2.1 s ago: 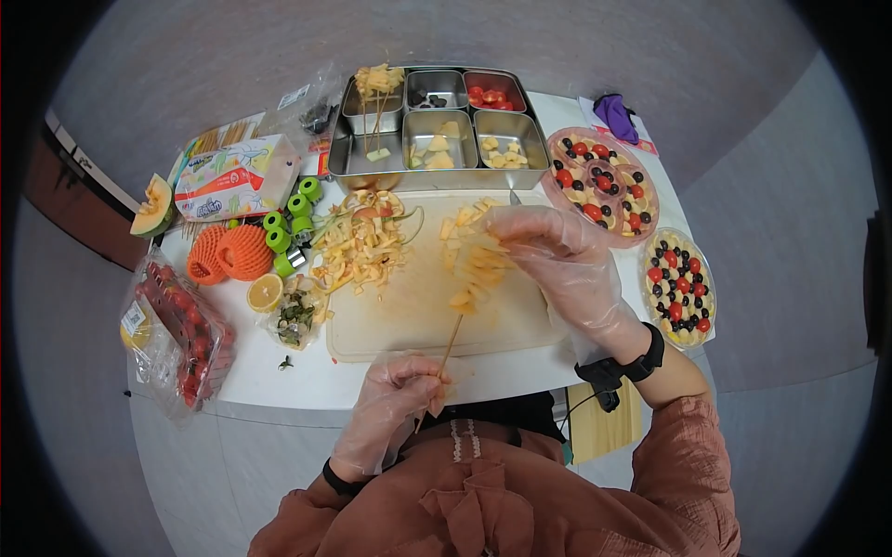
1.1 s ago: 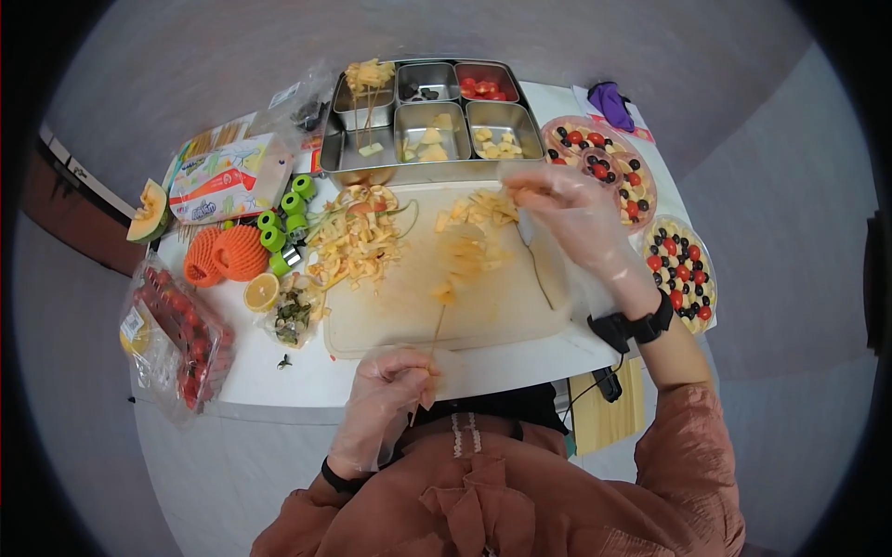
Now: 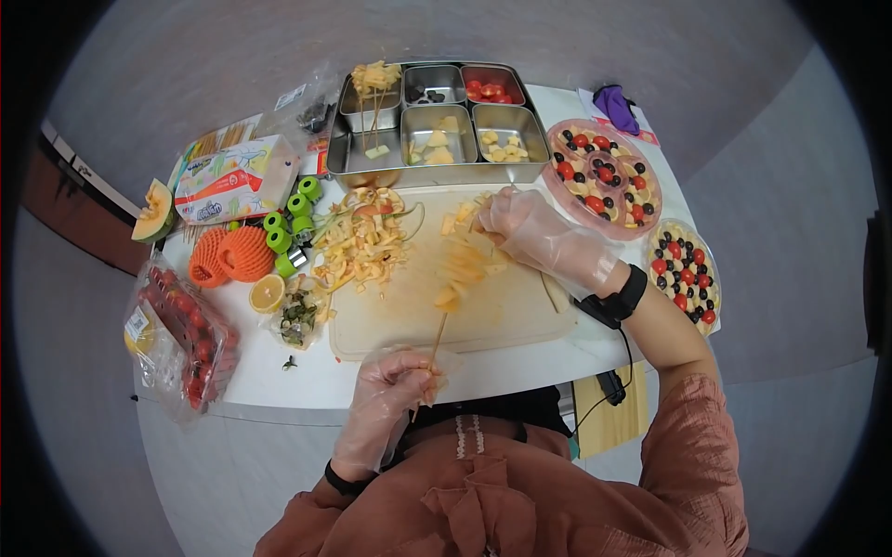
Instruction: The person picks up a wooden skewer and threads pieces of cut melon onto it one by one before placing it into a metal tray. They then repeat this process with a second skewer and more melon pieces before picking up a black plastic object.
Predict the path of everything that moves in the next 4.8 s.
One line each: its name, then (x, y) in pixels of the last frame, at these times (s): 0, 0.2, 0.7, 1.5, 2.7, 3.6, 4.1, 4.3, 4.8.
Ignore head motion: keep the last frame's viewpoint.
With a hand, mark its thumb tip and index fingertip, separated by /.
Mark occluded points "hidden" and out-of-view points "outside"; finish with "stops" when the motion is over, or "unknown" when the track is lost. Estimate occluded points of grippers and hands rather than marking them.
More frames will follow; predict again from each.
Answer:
wooden skewer loaded with melon pieces: (446, 308) (446, 309) (444, 307) (446, 308) (456, 307) (461, 311) (454, 309) (427, 294) (387, 276)
cut melon piece: hidden hidden hidden (488, 227) (479, 215) (483, 235) (479, 235) (438, 214) (355, 176)
left hand: (427, 375)/(435, 368) (428, 376)/(436, 369) (428, 376)/(435, 369) (426, 375)/(432, 368) (434, 377)/(442, 370) (436, 380)/(445, 374) (435, 378)/(444, 373) (421, 365)/(430, 361) (409, 336)/(414, 331)
right hand: (497, 235)/(495, 229) (504, 237)/(493, 232) (504, 226)/(493, 217) (498, 236)/(496, 229) (503, 234)/(500, 209) (506, 246)/(501, 227) (507, 246)/(497, 227) (520, 232)/(512, 207) (455, 373)/(445, 360)

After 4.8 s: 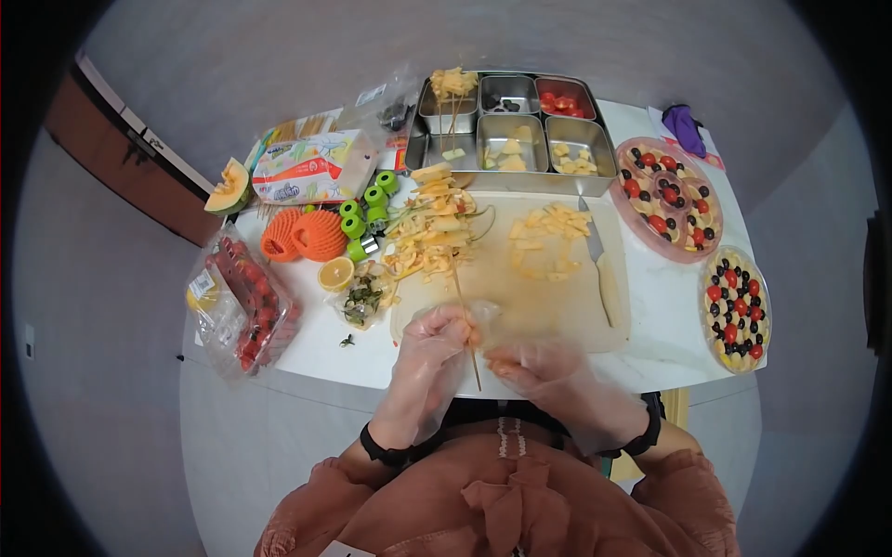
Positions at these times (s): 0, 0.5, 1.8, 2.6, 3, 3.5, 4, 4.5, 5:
wooden skewer loaded with melon pieces: (453, 265) (464, 258) (468, 89) stops
left hand: (466, 326)/(472, 323) (480, 326)/(493, 317) (446, 342)/(458, 331) (448, 341)/(459, 333) (447, 340)/(458, 331) (436, 339)/(449, 330) (234, 309)/(249, 301) (228, 204)/(232, 200) (270, 209)/(268, 197)
right hand: (504, 369)/(496, 356) (492, 386)/(484, 386) (455, 134)/(453, 138) (456, 136)/(460, 146) (466, 137)/(477, 149) (493, 185)/(504, 189) (556, 317)/(555, 318) (573, 319)/(572, 318) (578, 318)/(575, 305)

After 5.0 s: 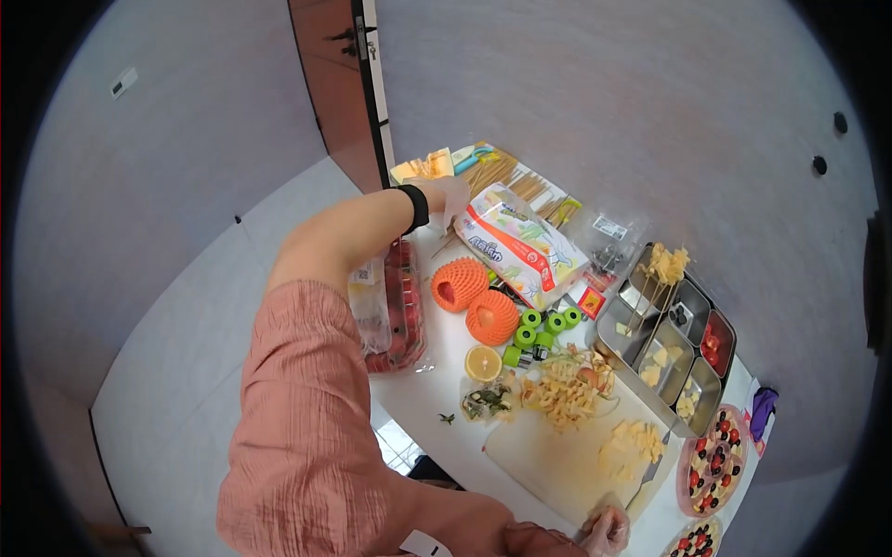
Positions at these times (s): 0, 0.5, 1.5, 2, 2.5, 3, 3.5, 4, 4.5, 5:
thin wooden skewer: hidden hidden hidden (678, 260) (629, 507) (609, 523) (600, 537) (591, 482) (597, 482) (597, 489)
cut melon piece: hidden hidden hidden hidden hidden hidden hidden (621, 480) (630, 483) (671, 471)
left hand: (444, 223)/(450, 210) (441, 225)/(445, 216) (438, 200)/(435, 195) (597, 354)/(594, 361) (564, 555)/(568, 553) outside (532, 555)/outside (531, 530)/(536, 536) stops
right hand: (605, 511)/(610, 502) (604, 510)/(606, 502) (605, 510)/(603, 510) (600, 512)/(603, 510) (596, 517)/(601, 511) (606, 542)/(610, 522) (665, 515)/(665, 508) (654, 486)/(657, 477) (635, 484)/(638, 476) (671, 485)/(674, 470)

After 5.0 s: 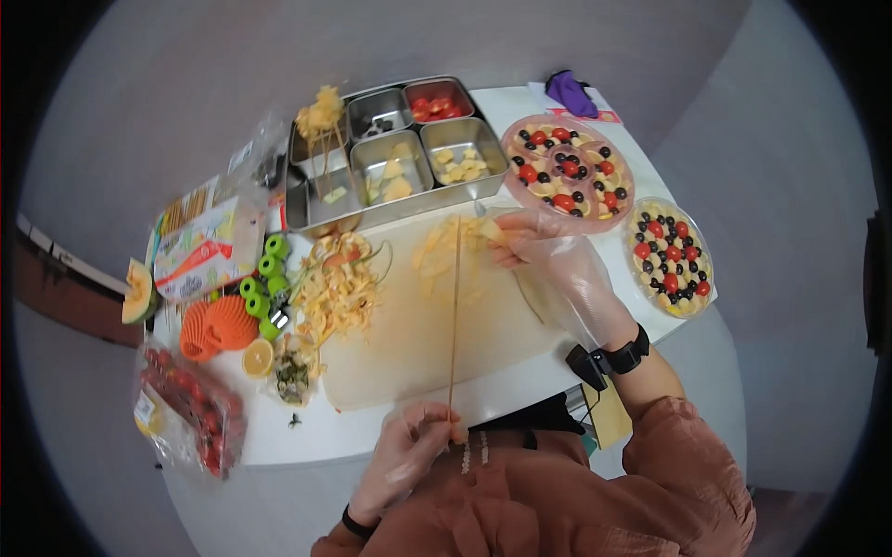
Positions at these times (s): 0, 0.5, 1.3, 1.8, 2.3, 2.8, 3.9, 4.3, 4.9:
thin wooden skewer: (454, 329) (478, 335) (481, 336) (484, 337) (487, 336) (488, 340) (469, 339) (467, 326) (460, 327)
cut melon piece: (491, 231) (510, 218) (508, 223) (513, 227) (517, 235) (518, 245) hidden hidden hidden
left hand: (448, 425)/(456, 422) (459, 430)/(464, 422) (461, 428)/(467, 421) (462, 429)/(470, 424) (464, 435)/(471, 431) (466, 438)/(474, 434) (457, 424)/(464, 418) (454, 424)/(457, 421) (449, 424)/(454, 420)
right hand: (512, 240)/(501, 226) (529, 232)/(513, 217) (524, 240)/(512, 219) (525, 240)/(513, 219) (521, 249)/(519, 220) (524, 256)/(520, 228) (522, 293)/(509, 280) (513, 241)/(498, 226) (494, 238)/(475, 221)

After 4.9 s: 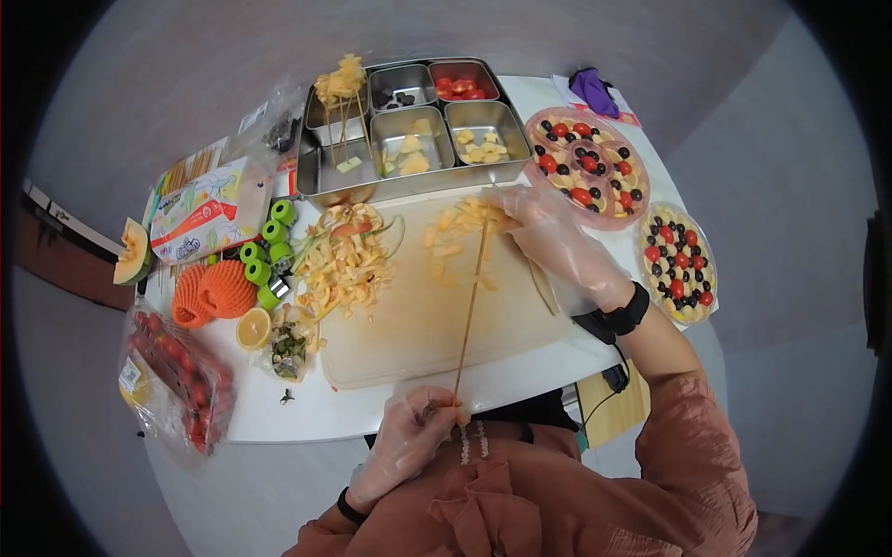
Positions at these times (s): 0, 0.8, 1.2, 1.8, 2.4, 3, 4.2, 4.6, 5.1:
cut melon piece: hidden hidden hidden (498, 225) (498, 209) (499, 213) (503, 223) (502, 229) (488, 260)
right hand: (513, 223)/(495, 204) (522, 203)/(512, 199) (518, 214)/(509, 217) (510, 228)/(498, 210) (511, 213)/(501, 202) (515, 218)/(501, 202) (520, 231)/(514, 218) (520, 236)/(511, 214) (509, 264)/(505, 250)

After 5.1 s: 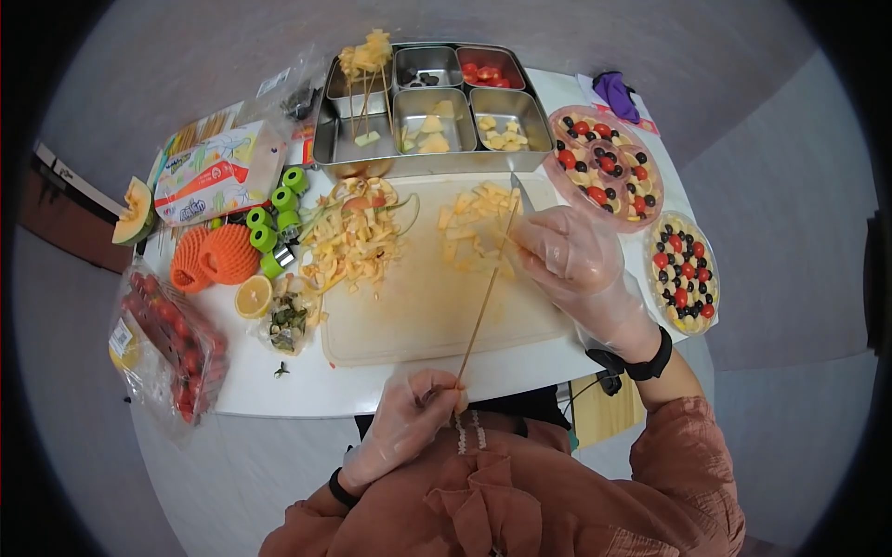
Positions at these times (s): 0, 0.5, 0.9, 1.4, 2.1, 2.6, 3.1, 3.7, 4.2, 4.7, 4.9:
thin wooden skewer: (485, 301) (487, 301) (487, 302) (471, 292) (470, 288) (473, 289) (480, 292) stops
cut melon piece: (507, 245) (508, 251) (507, 253) (484, 255) (484, 250) (486, 251) (496, 254) stops
cut melon piece: hidden hidden hidden hidden (512, 204) (512, 201) (512, 198) (522, 186) (525, 188) (521, 190) (520, 204)
right hand: (527, 252)/(526, 237) (532, 265)/(528, 250) (533, 267)/(527, 251) (556, 205)/(548, 185) (529, 210)/(514, 192) (534, 201)/(528, 194) (526, 203)/(516, 191) (542, 198)/(528, 183) (544, 202)/(533, 183) (543, 205)/(535, 186) (542, 212)/(534, 191)

